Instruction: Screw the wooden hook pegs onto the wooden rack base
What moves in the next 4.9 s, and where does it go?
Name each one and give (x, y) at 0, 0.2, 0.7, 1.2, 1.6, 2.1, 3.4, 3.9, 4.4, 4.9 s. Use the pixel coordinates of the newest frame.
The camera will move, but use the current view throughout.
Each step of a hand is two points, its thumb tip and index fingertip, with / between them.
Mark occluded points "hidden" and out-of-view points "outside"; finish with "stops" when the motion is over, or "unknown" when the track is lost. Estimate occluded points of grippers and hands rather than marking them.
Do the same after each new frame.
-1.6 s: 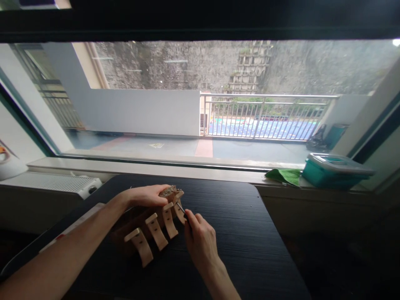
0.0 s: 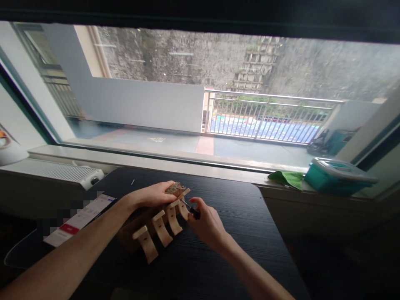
right hand: (192, 213)/(188, 203) (197, 216)/(191, 208) (194, 213)/(192, 213) (198, 217)/(195, 208) (193, 219)/(191, 223) (200, 211)/(198, 210) (198, 219)/(192, 215) (196, 216)/(193, 213) (195, 220)/(193, 221) (197, 215)/(195, 214)

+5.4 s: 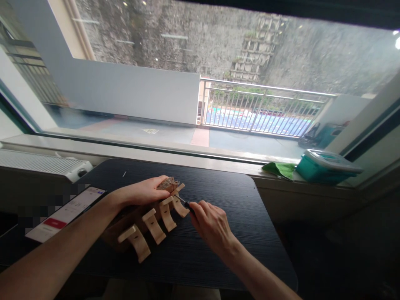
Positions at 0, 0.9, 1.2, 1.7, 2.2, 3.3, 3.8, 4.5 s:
right hand: (194, 212)/(190, 208) (192, 212)/(190, 207) (188, 206)/(190, 211) (189, 206)/(189, 203) (188, 206)/(187, 207) (188, 211)/(186, 210) (194, 202)/(191, 203) (190, 208)/(188, 207)

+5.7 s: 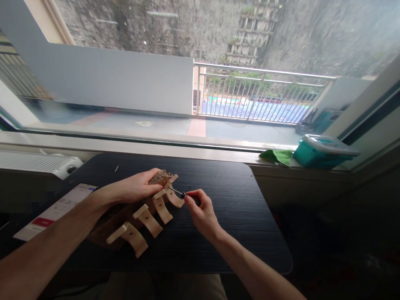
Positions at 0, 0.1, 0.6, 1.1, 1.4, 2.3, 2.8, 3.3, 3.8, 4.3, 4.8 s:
black-handled screwdriver: (186, 197) (186, 198) (182, 195) (185, 197) (184, 197) (186, 196) (180, 199) (184, 195) (176, 195) (181, 195) (176, 193)
right hand: (186, 197)/(186, 197) (187, 197)/(185, 198) (187, 200)/(185, 200) (186, 197)/(184, 200) (186, 204)/(184, 193) (186, 198)/(185, 194) (181, 203)/(180, 201) (184, 195)/(182, 197) (183, 203)/(176, 196) (182, 197)/(178, 192) (182, 203)/(175, 194)

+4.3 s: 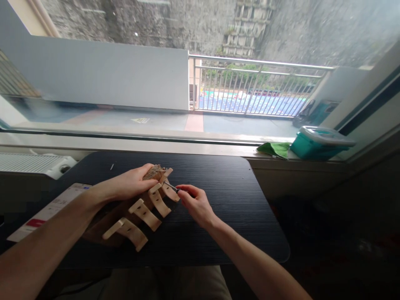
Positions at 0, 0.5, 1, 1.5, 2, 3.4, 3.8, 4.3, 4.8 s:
black-handled screwdriver: (178, 191) (173, 189) (179, 193) (170, 189) (180, 190) (176, 191) (170, 189) (176, 190) (181, 197)
right hand: (179, 192)/(175, 188) (179, 199)/(172, 190) (176, 196)/(172, 188) (178, 200)/(171, 190) (179, 193)/(173, 189) (174, 190)/(170, 189) (177, 198)/(169, 189) (172, 193)/(167, 187) (177, 205)/(175, 184)

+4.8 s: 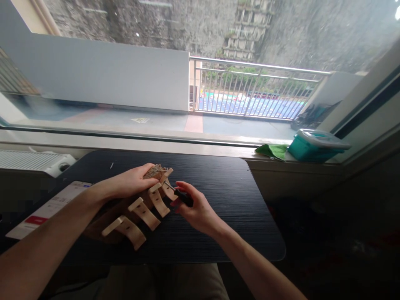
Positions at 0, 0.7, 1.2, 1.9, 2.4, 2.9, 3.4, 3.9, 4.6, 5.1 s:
wooden rack with four hook pegs: (132, 208) (132, 206) (124, 206) (139, 195) (132, 199) (140, 200) (139, 199) (141, 199) (148, 198) (145, 197)
black-handled screwdriver: (180, 195) (176, 192) (180, 196) (196, 189) (181, 192) (182, 200) (177, 204) (179, 210) (184, 200) (156, 208)
left hand: (162, 180)/(162, 173) (162, 180)/(162, 173) (153, 183)/(161, 173) (124, 161)/(125, 154) (104, 214)/(104, 199) (116, 231)/(109, 217) (123, 229)/(119, 217) (127, 227)/(123, 218) stops
right hand: (176, 203)/(174, 183) (178, 197)/(178, 199) (183, 193)/(182, 205) (193, 188)/(193, 188) (179, 194)/(179, 194) (170, 203)/(173, 197) (166, 203)/(166, 202) (167, 207)/(168, 205) (184, 208)/(176, 196) (162, 208)/(159, 214)

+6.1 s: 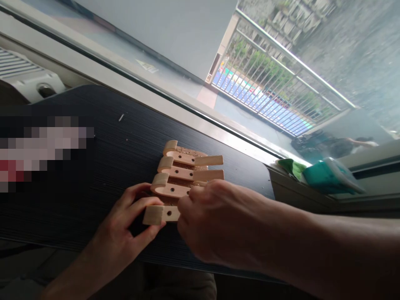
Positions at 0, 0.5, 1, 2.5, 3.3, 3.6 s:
right hand: (196, 224)/(203, 234) (194, 203)/(199, 209) (194, 215)/(197, 222) (205, 220)/(210, 229) (201, 230)/(209, 240) (202, 219)/(207, 226)

